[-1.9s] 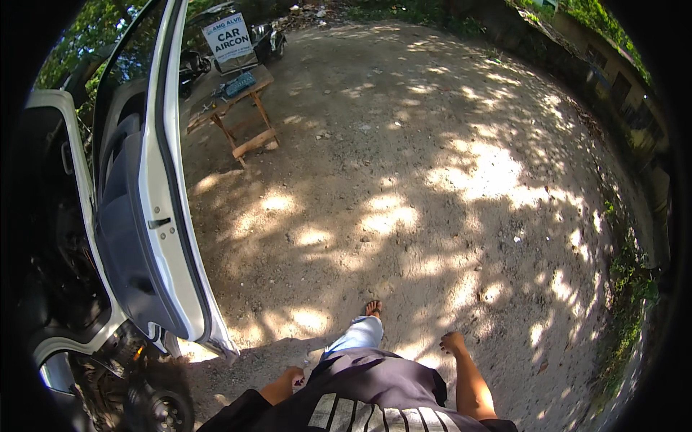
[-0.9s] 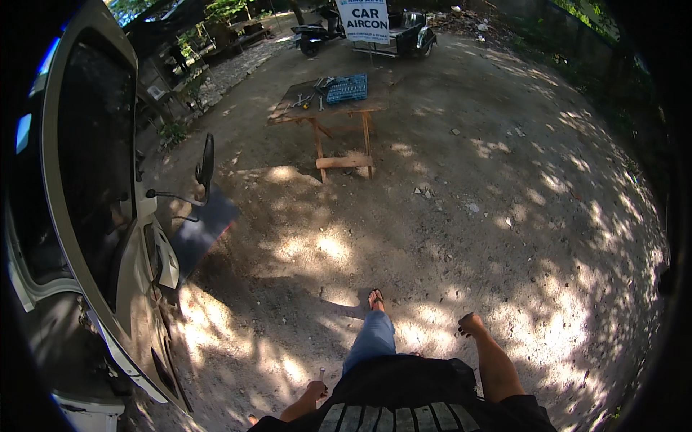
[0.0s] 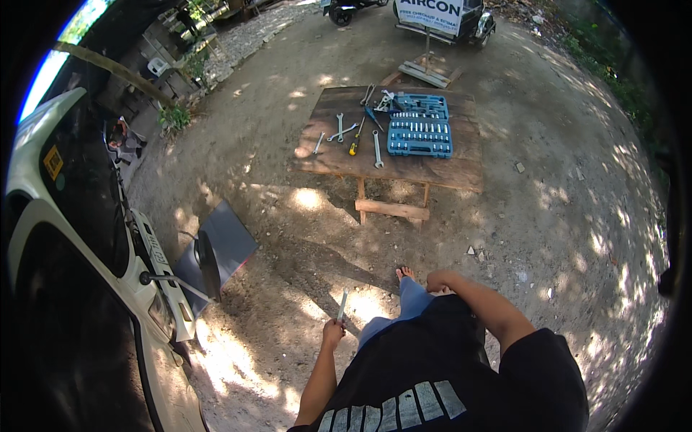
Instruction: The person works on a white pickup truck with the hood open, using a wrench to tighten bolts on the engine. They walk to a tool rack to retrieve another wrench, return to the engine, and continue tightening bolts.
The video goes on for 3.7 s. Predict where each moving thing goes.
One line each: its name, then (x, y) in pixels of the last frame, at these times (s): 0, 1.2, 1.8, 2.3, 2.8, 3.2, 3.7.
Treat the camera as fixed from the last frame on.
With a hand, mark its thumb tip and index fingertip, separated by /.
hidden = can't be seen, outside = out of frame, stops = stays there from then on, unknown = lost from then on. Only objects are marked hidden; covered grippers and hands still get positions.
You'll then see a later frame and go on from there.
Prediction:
silver open-end wrench: (342, 309) hidden (200, 130) (216, 97) (194, 110) (173, 125) hidden
left hand: (340, 319)/(343, 323) (248, 245)/(254, 246) (200, 144)/(203, 147) (179, 113)/(179, 115) (208, 148)/(209, 151) (186, 159)/(188, 161) (136, 164)/(138, 166)
right hand: (428, 293)/(436, 293) (265, 172)/(268, 172) (199, 115)/(195, 115) (219, 94)/(224, 93) (194, 108)/(200, 105) (174, 122)/(176, 120) (152, 134)/(154, 134)

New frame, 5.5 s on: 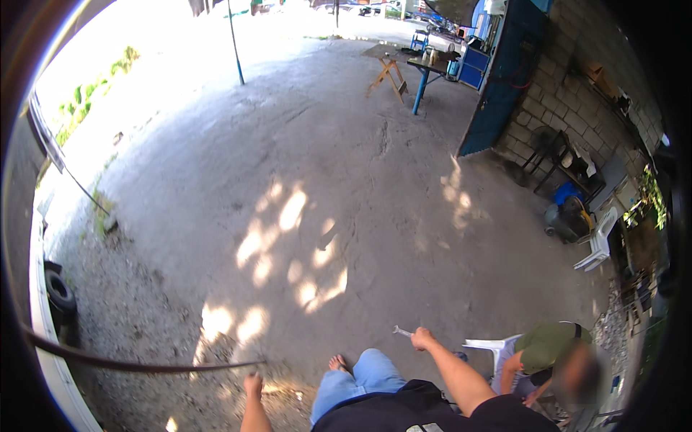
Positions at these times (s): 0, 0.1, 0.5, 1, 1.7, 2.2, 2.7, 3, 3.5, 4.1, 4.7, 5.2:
silver open-end wrench: (407, 333) (392, 303) (361, 227) (347, 185) (394, 117) (419, 98) (447, 89) (452, 87) (475, 85) (493, 95) (526, 98) (535, 108)
left hand: (261, 377)/(260, 377) (264, 284)/(260, 280) (354, 232)/(357, 221) (348, 183)/(338, 192) (390, 113)/(388, 120) (419, 95)/(416, 101) (444, 85)/(442, 92) (451, 83)/(448, 89) (472, 81)/(470, 86) (487, 90)/(490, 94) (534, 94)/(535, 96) (586, 96)/(588, 96)
right hand: (412, 336)/(417, 339) (402, 304)/(405, 307) (367, 229)/(368, 235) (398, 227)/(405, 236) (422, 150)/(422, 158) (440, 118)/(439, 127) (447, 110)/(443, 112) (456, 101)/(452, 102) (473, 109)/(469, 109) (494, 100)/(494, 103) (525, 96)/(524, 99) (533, 105)/(531, 107)

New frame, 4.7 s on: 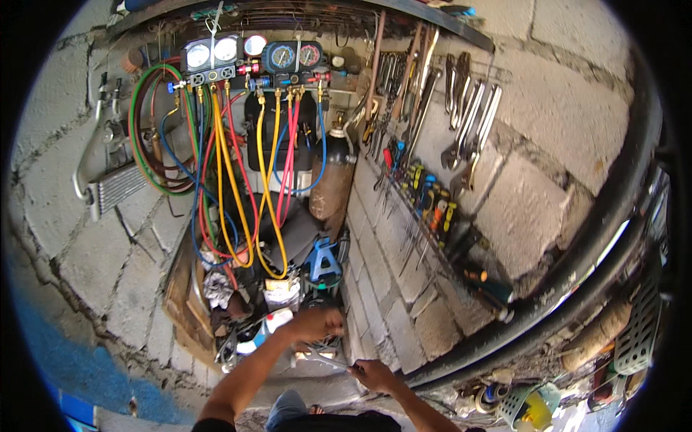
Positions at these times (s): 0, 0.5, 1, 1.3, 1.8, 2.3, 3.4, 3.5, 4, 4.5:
silver open-end wrench: (334, 363) (354, 329) hidden hidden hidden (361, 424) hidden hidden hidden outside
steel combination wrench with ring end: hidden hidden hidden hidden hidden (358, 292) outside outside (424, 431) outside
left hand: (343, 331)/(339, 326) (370, 102)/(369, 99) (386, 77)/(386, 75) (386, 80)/(387, 77) (362, 77)/(355, 79) (358, 294)/(346, 298) outside outside outside/(414, 431) outside
right hand: (348, 370)/(358, 372) (358, 337)/(364, 344) (358, 364)/(362, 373) (357, 364)/(359, 375) (347, 367)/(346, 379) outside unknown

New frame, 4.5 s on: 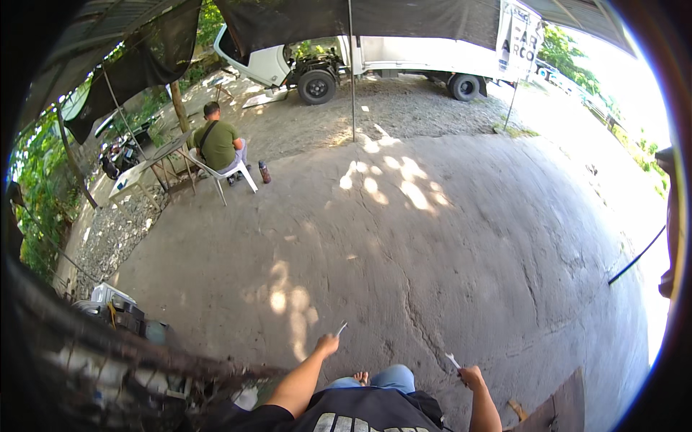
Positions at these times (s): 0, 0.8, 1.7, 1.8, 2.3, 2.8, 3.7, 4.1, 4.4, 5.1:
silver open-end wrench: (455, 364) (433, 211) (335, 87) (318, 74) (270, 41) (256, 54) (240, 71) (217, 107) (218, 113) (226, 103)
steel combination wrench with ring end: (339, 332) hidden (314, 172) (310, 186) (288, 165) (273, 143) (213, 130) hidden hidden hidden
left hand: (337, 335)/(332, 339) (312, 306)/(313, 313) (316, 173)/(318, 177) (313, 186)/(316, 189) (292, 165)/(294, 167) (275, 142)/(277, 145) (216, 129)/(217, 132) (233, 137)/(235, 139) (222, 138)/(223, 139) (197, 127)/(197, 129)
right hand: (460, 371)/(459, 376) (435, 215)/(441, 217) (340, 88)/(344, 90) (324, 76)/(328, 78) (273, 45)/(274, 46) (249, 42)/(249, 44) (241, 71)/(241, 71) (220, 105)/(221, 105) (220, 111)/(221, 111) (226, 102)/(228, 102)

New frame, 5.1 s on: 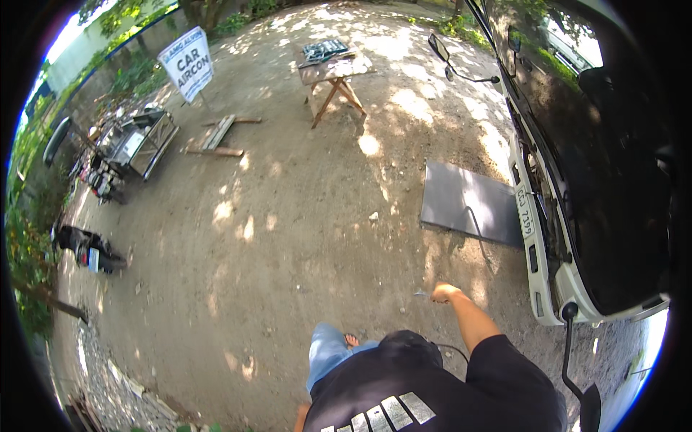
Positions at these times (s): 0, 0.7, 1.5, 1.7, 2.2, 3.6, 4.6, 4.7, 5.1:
silver open-end wrench: (425, 294) (427, 220) (419, 97) (421, 83) (411, 65) (468, 67) (509, 78) (514, 81) (517, 92)
steel combination wrench with ring end: hidden (262, 157) (351, 84) (358, 65) (370, 47) (413, 45) (507, 63) (512, 68) (531, 84)
left hand: (309, 397)/(309, 401) (261, 163)/(258, 170) (354, 81)/(355, 88) (359, 62)/(363, 68) (369, 45)/(373, 49) (416, 45)/(415, 48) (508, 63)/(507, 65) (512, 67)/(512, 69) (532, 85)/(531, 88)
right hand: (432, 299)/(436, 300) (428, 226)/(434, 231) (421, 97)/(426, 100) (423, 84)/(428, 86) (413, 66)/(417, 68) (467, 67)/(466, 67) (506, 75)/(506, 78) (511, 78)/(510, 80) (515, 89)/(513, 90)

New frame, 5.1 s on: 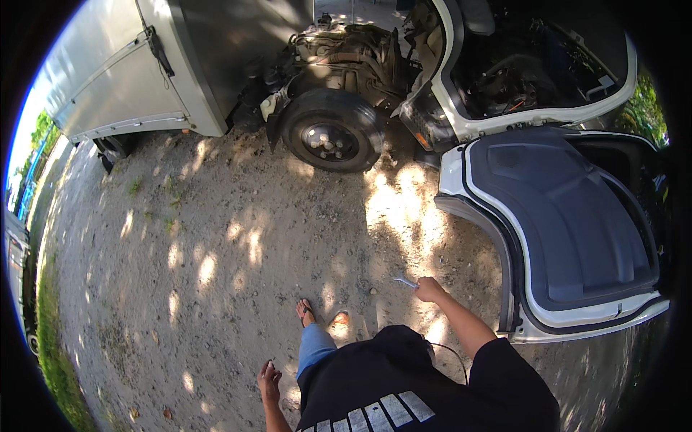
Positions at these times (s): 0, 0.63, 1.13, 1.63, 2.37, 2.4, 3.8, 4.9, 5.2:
silver open-end wrench: (409, 283) (420, 269) (382, 137) (396, 101) (415, 95) (414, 96) (431, 76) (437, 99) (436, 98)
steel combination wrench with ring end: (297, 350) (277, 185) (303, 136) (357, 93) (424, 95) (426, 95) (438, 98) (436, 107) (435, 105)
left hand: (270, 365)/(271, 361) (272, 189)/(280, 189) (306, 132)/(310, 136) (356, 92)/(357, 97) (426, 93)/(427, 94) (427, 93)/(428, 94) (438, 96)/(440, 95) (444, 102)/(444, 107) (443, 102)/(443, 106)
right hand: (415, 291)/(420, 290) (419, 275)/(426, 281) (383, 142)/(387, 146) (391, 101)/(396, 107) (408, 94)/(410, 98) (408, 94)/(410, 98) (430, 77)/(434, 79) (441, 96)/(445, 99) (440, 94)/(444, 98)

